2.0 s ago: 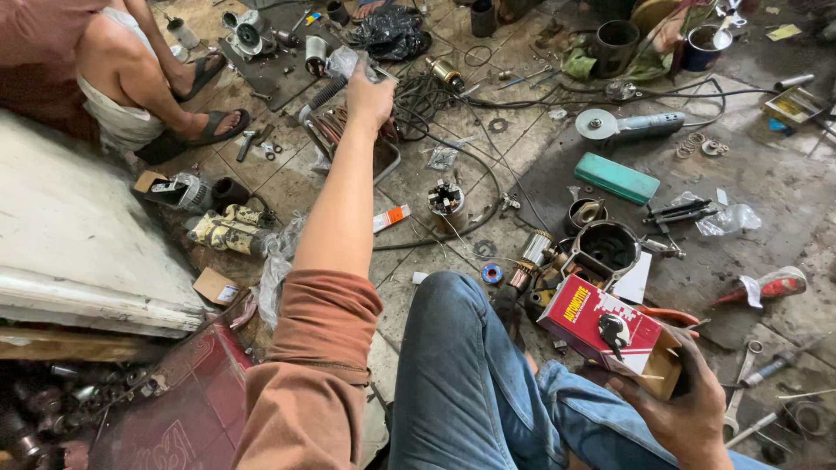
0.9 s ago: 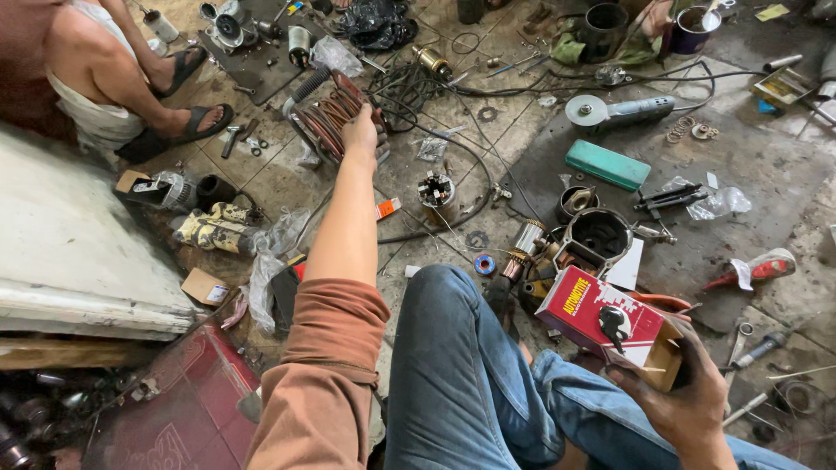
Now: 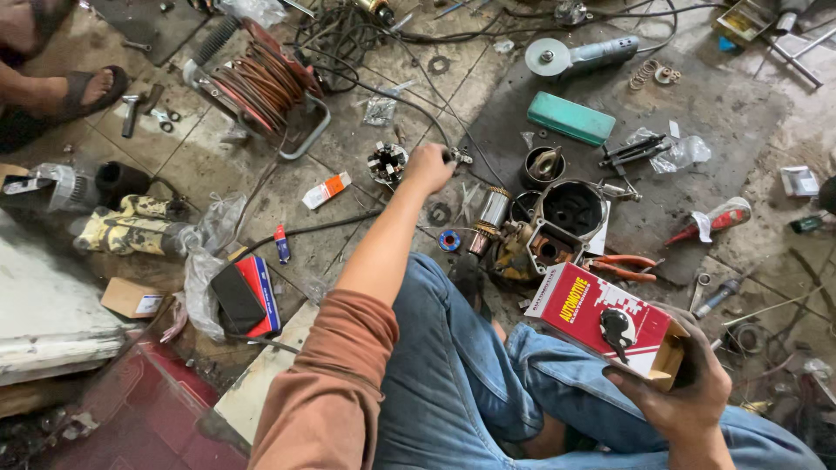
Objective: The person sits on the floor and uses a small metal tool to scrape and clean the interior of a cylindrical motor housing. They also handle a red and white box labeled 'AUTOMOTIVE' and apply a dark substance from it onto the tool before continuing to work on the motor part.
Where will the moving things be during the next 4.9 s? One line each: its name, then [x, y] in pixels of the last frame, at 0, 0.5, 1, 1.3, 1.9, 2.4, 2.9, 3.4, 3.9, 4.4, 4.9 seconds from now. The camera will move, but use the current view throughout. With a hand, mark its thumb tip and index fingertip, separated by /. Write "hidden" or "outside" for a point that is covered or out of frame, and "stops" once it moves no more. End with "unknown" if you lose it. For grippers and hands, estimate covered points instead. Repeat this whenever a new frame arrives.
red and white AUTOMOTIVE box: [605, 321] [612, 311] [620, 291] [599, 325] [630, 418] [657, 417] [654, 298] [623, 291] [633, 291] [625, 287] [637, 302]
flat-bladed metal tool: [466, 205] [475, 181] [489, 150] [565, 258] [637, 347] [698, 338] outside [774, 373] [782, 387] [752, 362] [704, 354]
left hand: [470, 156]/[460, 150] [475, 193]/[471, 186] [493, 155]/[485, 153] [542, 279]/[554, 260] [571, 451]/[619, 365] [592, 450]/[637, 364] [628, 340]/[614, 270] [606, 329]/[591, 265] [621, 331]/[597, 268] [617, 323]/[597, 263] [623, 340]/[612, 276]
right hand: [611, 366]/[661, 314] [616, 353]/[666, 296] [623, 340]/[670, 286] [608, 384]/[647, 312] [703, 360]/[644, 324] [701, 360]/[673, 341] outside [735, 365]/[737, 344] [741, 360]/[764, 364] [753, 369]/[743, 339] [689, 349]/[706, 338]

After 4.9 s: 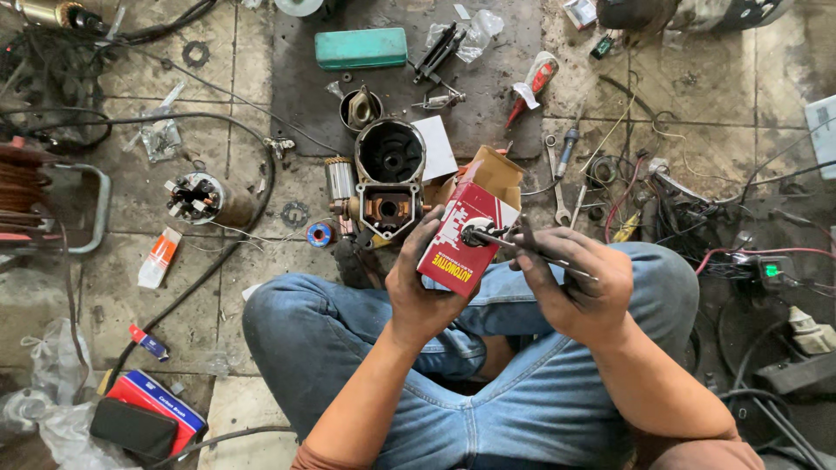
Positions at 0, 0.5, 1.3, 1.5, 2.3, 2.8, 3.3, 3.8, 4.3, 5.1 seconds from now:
flat-bladed metal tool: [538, 253] [557, 246] [540, 267] [544, 253] [550, 259] [536, 267] [544, 251] [552, 252] [535, 268] [535, 271]
right hand: [526, 255]/[532, 239] [541, 244]/[543, 227] [521, 270]/[521, 250] [535, 249]/[539, 232] [526, 255]/[530, 240] [522, 266]/[518, 248] [532, 248]/[531, 230] [533, 250]/[529, 232] [515, 272]/[509, 252] [518, 269]/[512, 249]

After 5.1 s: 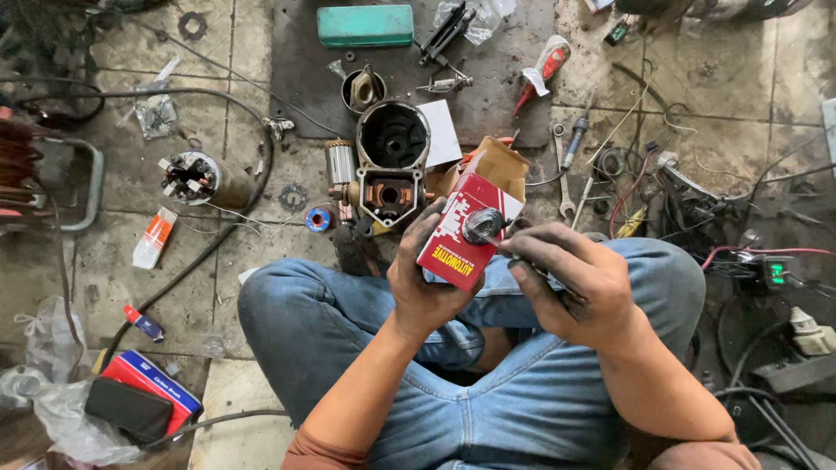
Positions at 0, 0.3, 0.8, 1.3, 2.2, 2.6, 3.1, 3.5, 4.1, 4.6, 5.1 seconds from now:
red and white AUTOMOTIVE box: [473, 222] [472, 223] [474, 225] [469, 223] [468, 222] [469, 223] [468, 222] [467, 225] [467, 225] [479, 225] [446, 243]
flat-bladed metal tool: [542, 268] [537, 264] [554, 246] [555, 258] [549, 252] [542, 249] [556, 243] [542, 260] [545, 261] [559, 242] [549, 275]
left hand: [486, 260]/[433, 217] [485, 261]/[433, 217] [484, 263]/[437, 217] [483, 256]/[432, 216] [480, 261]/[429, 217] [480, 261]/[430, 219] [480, 263]/[430, 218] [481, 262]/[428, 221] [482, 263]/[430, 223] [484, 268]/[439, 216] [409, 259]/[410, 191]
right hand: [524, 264]/[520, 243] [524, 263]/[520, 240] [543, 240]/[542, 221] [534, 253]/[529, 236] [533, 248]/[530, 228] [534, 252]/[532, 232] [543, 240]/[545, 221] [529, 257]/[527, 234] [528, 255]/[525, 232] [546, 242]/[543, 222] [530, 277]/[522, 256]

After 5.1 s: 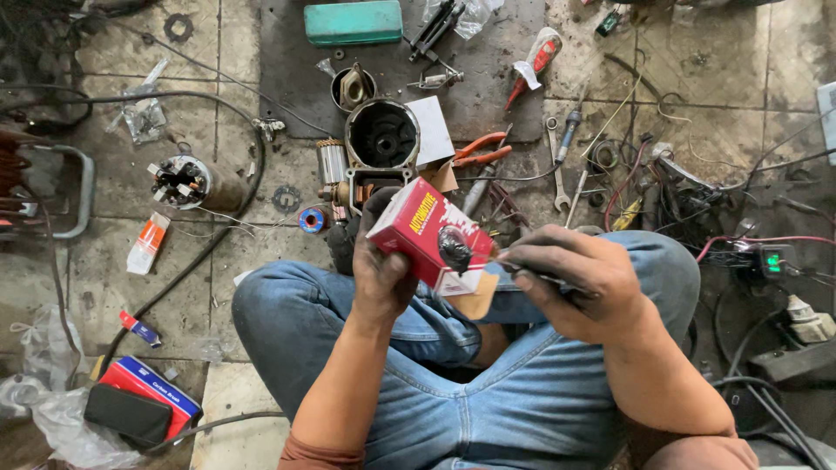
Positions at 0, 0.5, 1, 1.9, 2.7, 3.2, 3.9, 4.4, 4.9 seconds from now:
flat-bladed metal tool: [538, 273] [501, 277] [503, 298] [499, 305] [504, 300] [512, 276] [500, 297] [504, 295] [505, 275]
left hand: [397, 261]/[398, 191] [384, 229]/[423, 196] [386, 230]/[428, 196] [385, 228]/[429, 195] stops
right hand: [519, 275]/[511, 254] [488, 276]/[481, 254] [486, 299]/[477, 280] [484, 308]/[472, 289] [488, 295]/[478, 274] [500, 274]/[494, 253] [491, 300]/[481, 280] [493, 293]/[481, 273] [497, 272]/[489, 251]

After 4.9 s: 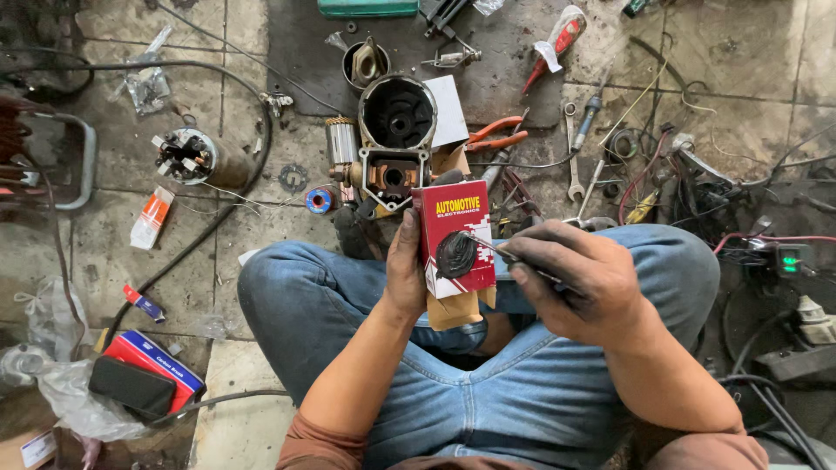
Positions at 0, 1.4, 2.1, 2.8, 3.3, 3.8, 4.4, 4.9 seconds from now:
flat-bladed metal tool: [526, 266] [521, 282] [530, 276] [505, 287] [523, 268] [510, 290] [514, 283] [514, 283]
right hand: [517, 263]/[511, 240] [506, 290]/[496, 267] [512, 272]/[505, 247] [497, 294]/[485, 267] [510, 268]/[505, 243] [497, 297]/[485, 273] [502, 289]/[488, 268] [502, 280]/[492, 255]

